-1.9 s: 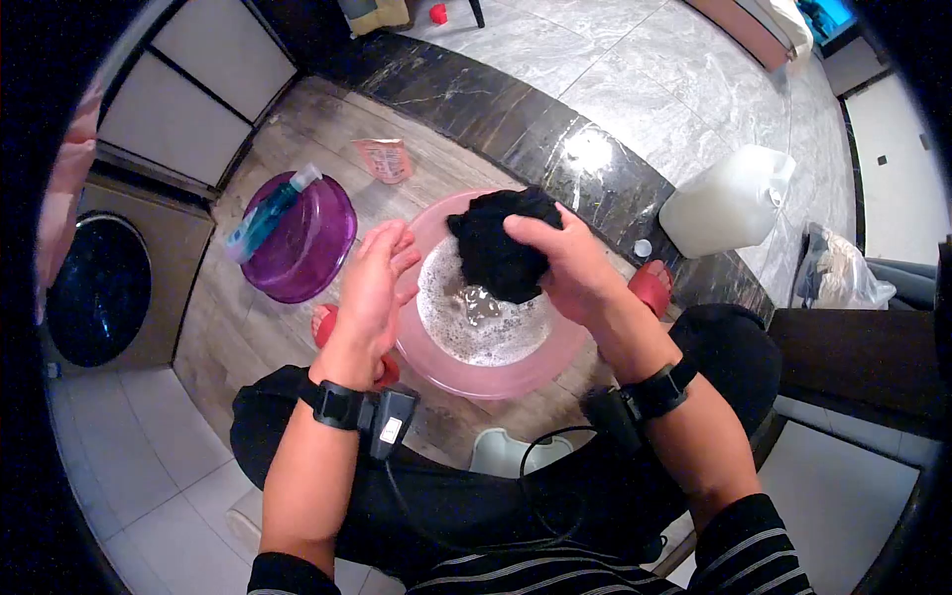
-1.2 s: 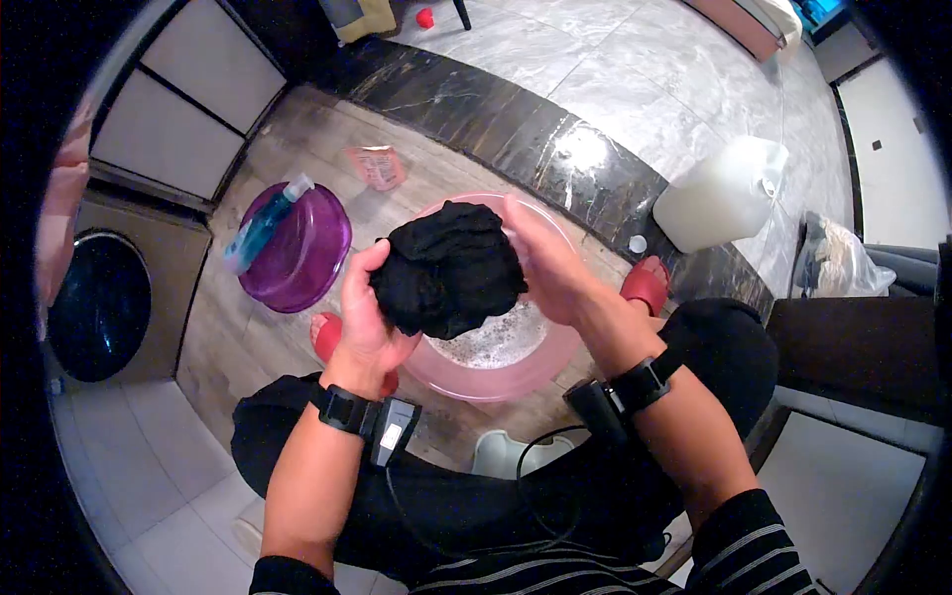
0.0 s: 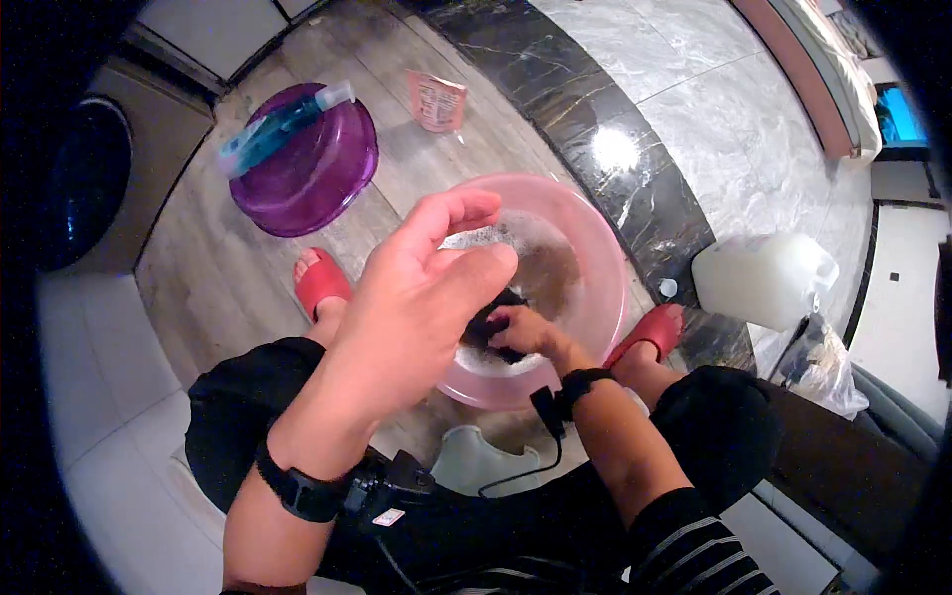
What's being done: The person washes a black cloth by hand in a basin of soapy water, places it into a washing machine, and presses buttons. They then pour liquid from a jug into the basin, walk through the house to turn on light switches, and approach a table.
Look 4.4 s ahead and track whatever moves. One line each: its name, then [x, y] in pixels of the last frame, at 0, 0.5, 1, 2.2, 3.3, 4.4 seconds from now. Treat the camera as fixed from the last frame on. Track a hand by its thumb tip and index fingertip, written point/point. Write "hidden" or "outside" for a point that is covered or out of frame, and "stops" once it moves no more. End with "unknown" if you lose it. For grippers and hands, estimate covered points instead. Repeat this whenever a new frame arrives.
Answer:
black cloth: [495, 323] hidden hidden [581, 347] [557, 321] [576, 337]
left hand: [505, 247]/[502, 210] [549, 289]/[533, 238] [533, 291]/[533, 261] [568, 248]/[619, 316] [526, 273]/[566, 281] [573, 263]/[612, 280]
right hand: [494, 343]/[491, 326] [522, 310]/[550, 273] [502, 335]/[514, 298] [578, 353]/[593, 284] [547, 328]/[562, 302] [574, 312]/[588, 251]

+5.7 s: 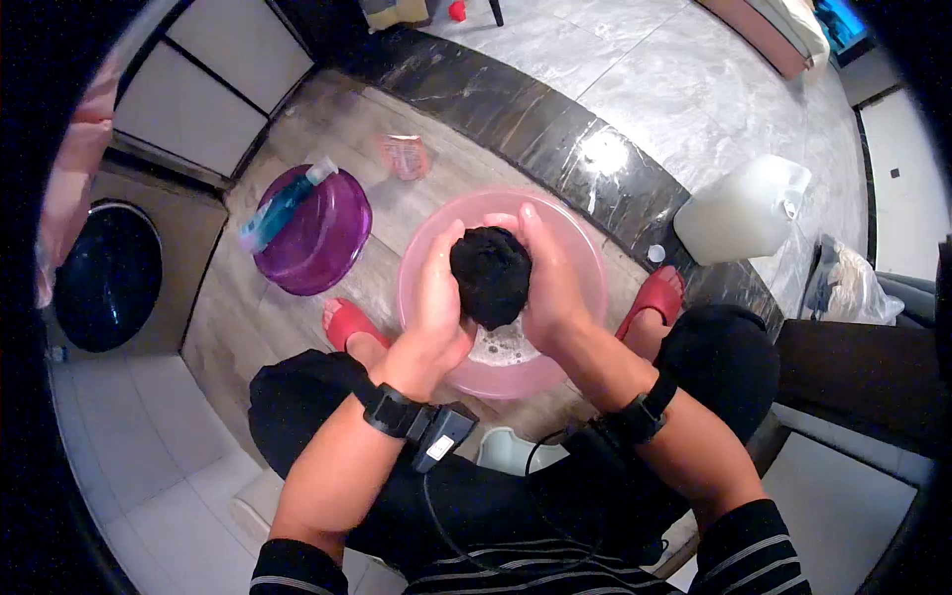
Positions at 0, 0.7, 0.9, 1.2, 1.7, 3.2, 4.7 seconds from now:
black cloth: [489, 275] [478, 268] [485, 269] [485, 271] [497, 282] [452, 278] [93, 258]
left hand: [457, 232]/[492, 231] [449, 224]/[488, 226] [450, 235]/[480, 233] [446, 241]/[481, 240] [441, 219]/[506, 226] [338, 299]/[364, 300] [175, 533]/[183, 526]
right hand: [527, 210]/[487, 225] [454, 297]/[474, 232] [461, 271]/[469, 249] [458, 264]/[464, 252] [491, 256]/[485, 235] [460, 239]/[443, 255] [78, 259]/[96, 235]

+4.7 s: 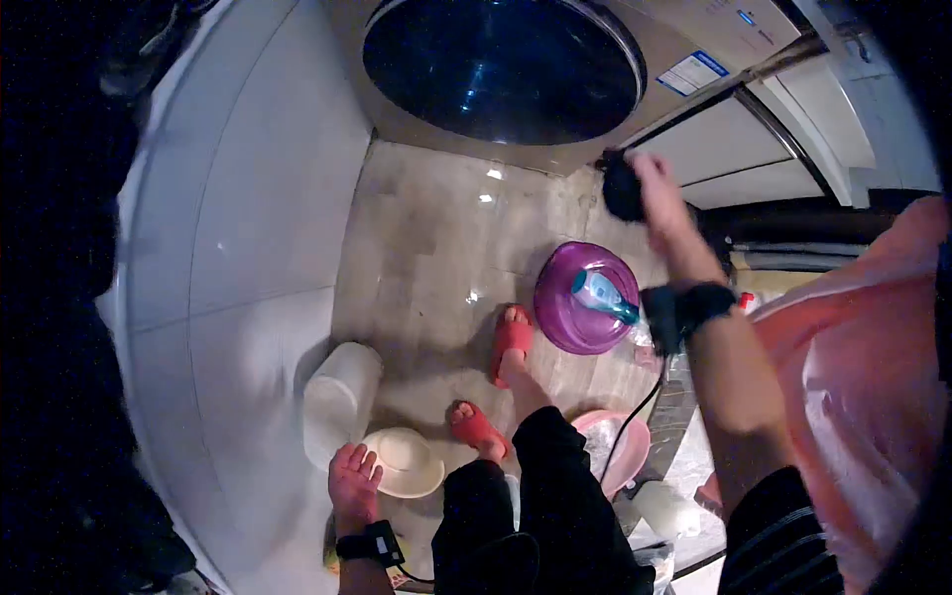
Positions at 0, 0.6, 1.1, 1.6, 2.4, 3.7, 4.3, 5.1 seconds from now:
black cloth: [622, 186] [626, 117] [614, 153] [559, 274] hidden hidden hidden hidden
round washing machine door: [503, 67] [499, 67] [483, 95] [345, 195] [484, 107] [482, 53] stops
left hand: [337, 451]/[352, 446] [398, 252]/[404, 249] [553, 110]/[495, 108] [365, 232]/[352, 237] [603, 98]/[593, 111] [535, 68]/[522, 86] [486, 126]/[483, 137] [769, 70]/[774, 52]
right hand: [630, 154]/[638, 159] [623, 92]/[631, 86] [612, 151]/[625, 130] [575, 243]/[546, 247] [677, 239]/[651, 247] [733, 24]/[714, 38] [742, 133]/[712, 147] outside

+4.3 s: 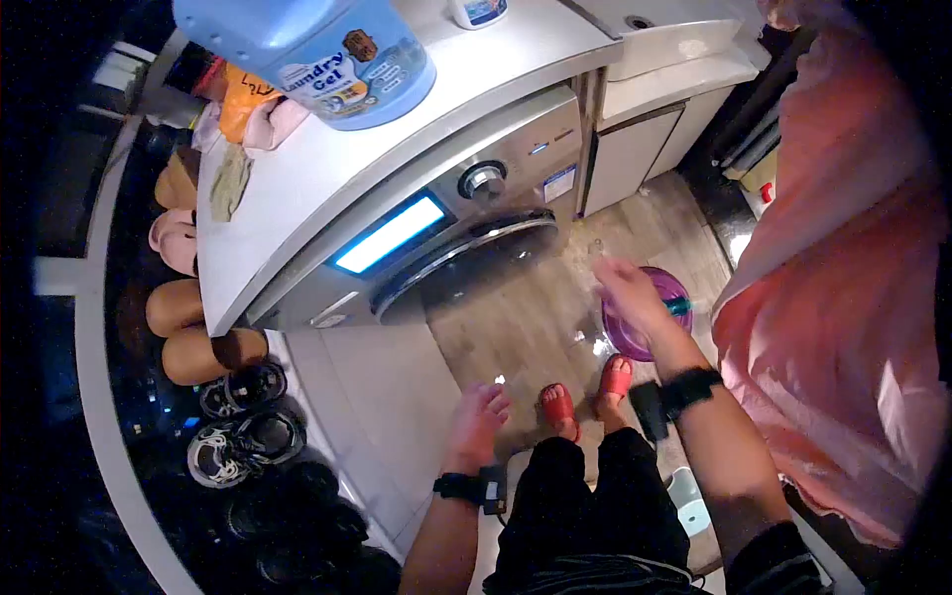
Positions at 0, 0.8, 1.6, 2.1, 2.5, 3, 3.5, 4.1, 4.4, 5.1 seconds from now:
left hand: [483, 390]/[487, 383] [572, 220]/[568, 177] [567, 219]/[563, 170] [738, 502]/[736, 484] [829, 460]/[826, 454] [873, 334]/[865, 327] [884, 323]/[878, 321] [908, 393]/[904, 390] [918, 413]/[914, 408] [907, 368]/[903, 361]
right hand: [596, 264]/[594, 270] [706, 557]/[701, 558] outside outside [745, 587]/[737, 584] [750, 575]/[737, 573] [757, 567]/[741, 565] [825, 536]/[819, 535] [834, 530]/[829, 529] [831, 464]/[824, 465]

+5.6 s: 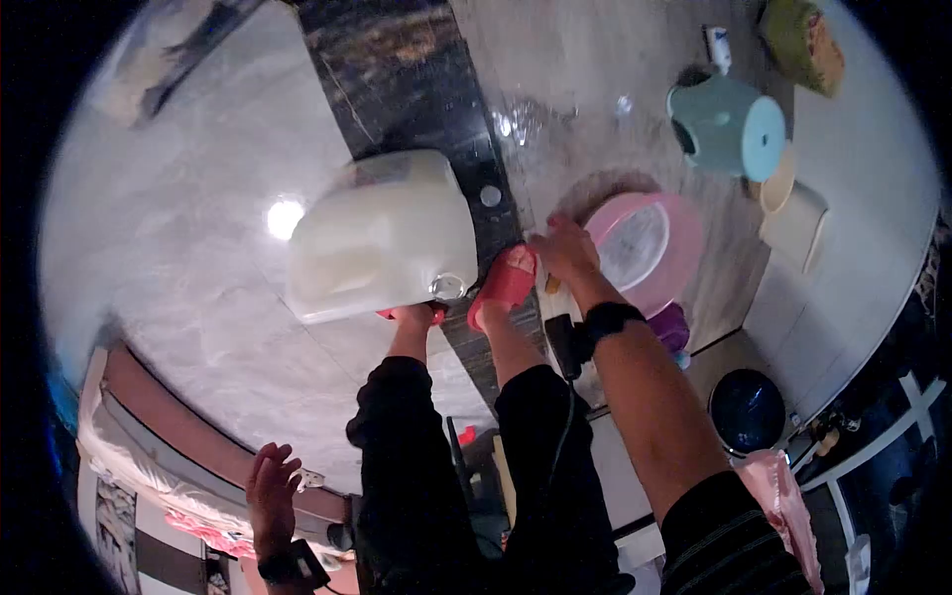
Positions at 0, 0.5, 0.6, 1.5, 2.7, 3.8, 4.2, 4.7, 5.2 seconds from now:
small translucent jug cap: [489, 195] [490, 196] [493, 202] [464, 312] [427, 293] [436, 290] [443, 286] [435, 284] [428, 295]
left hand: [266, 461]/[272, 447] [275, 442]/[282, 430] [281, 444]/[287, 432] [303, 493]/[308, 469] [286, 495]/[294, 477] [290, 500]/[297, 483] [291, 501]/[297, 483] [284, 503]/[288, 485] [272, 504]/[278, 487]
right hand: [532, 242]/[551, 224] [479, 204]/[503, 188] [483, 211]/[504, 192] [464, 331]/[474, 290] [415, 306]/[457, 265] [428, 272]/[459, 290] [439, 263]/[465, 278] [427, 289]/[466, 256] [426, 297]/[472, 262]

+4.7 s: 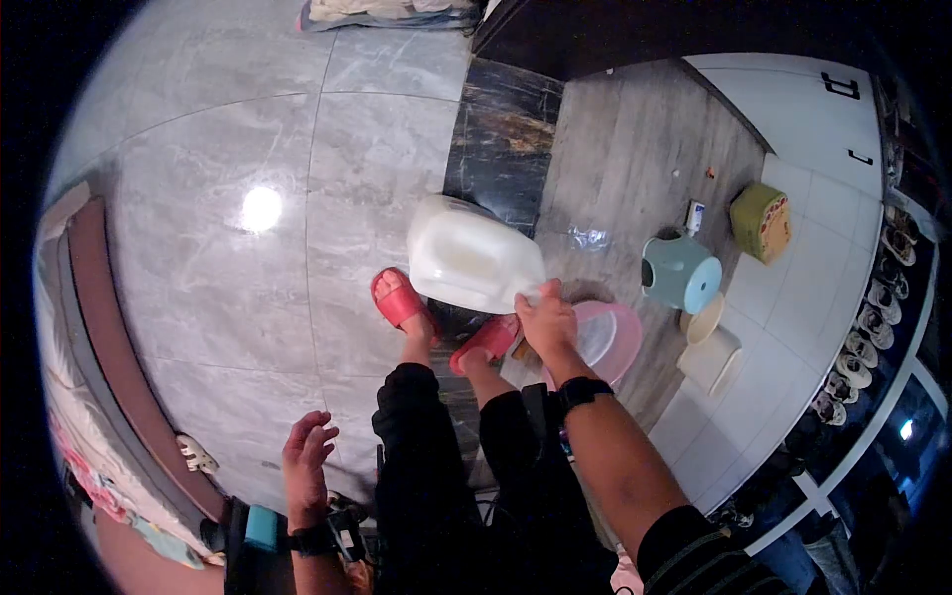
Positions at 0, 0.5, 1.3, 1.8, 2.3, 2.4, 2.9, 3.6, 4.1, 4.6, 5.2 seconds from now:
left hand: [320, 429]/[322, 415] [308, 425]/[313, 412] [266, 443]/[272, 425] [176, 539]/[179, 509] [178, 550]/[179, 521] [178, 549]/[177, 519] [135, 539]/[132, 503] unknown
right hand: [518, 298]/[546, 289] [516, 302]/[548, 294] [567, 328]/[577, 331] [690, 390]/[681, 380] [681, 415]/[681, 404] [682, 420]/[683, 411] [671, 447]/[666, 440] [715, 389]/[698, 391] [817, 182]/[810, 199] outside/[698, 17] outside

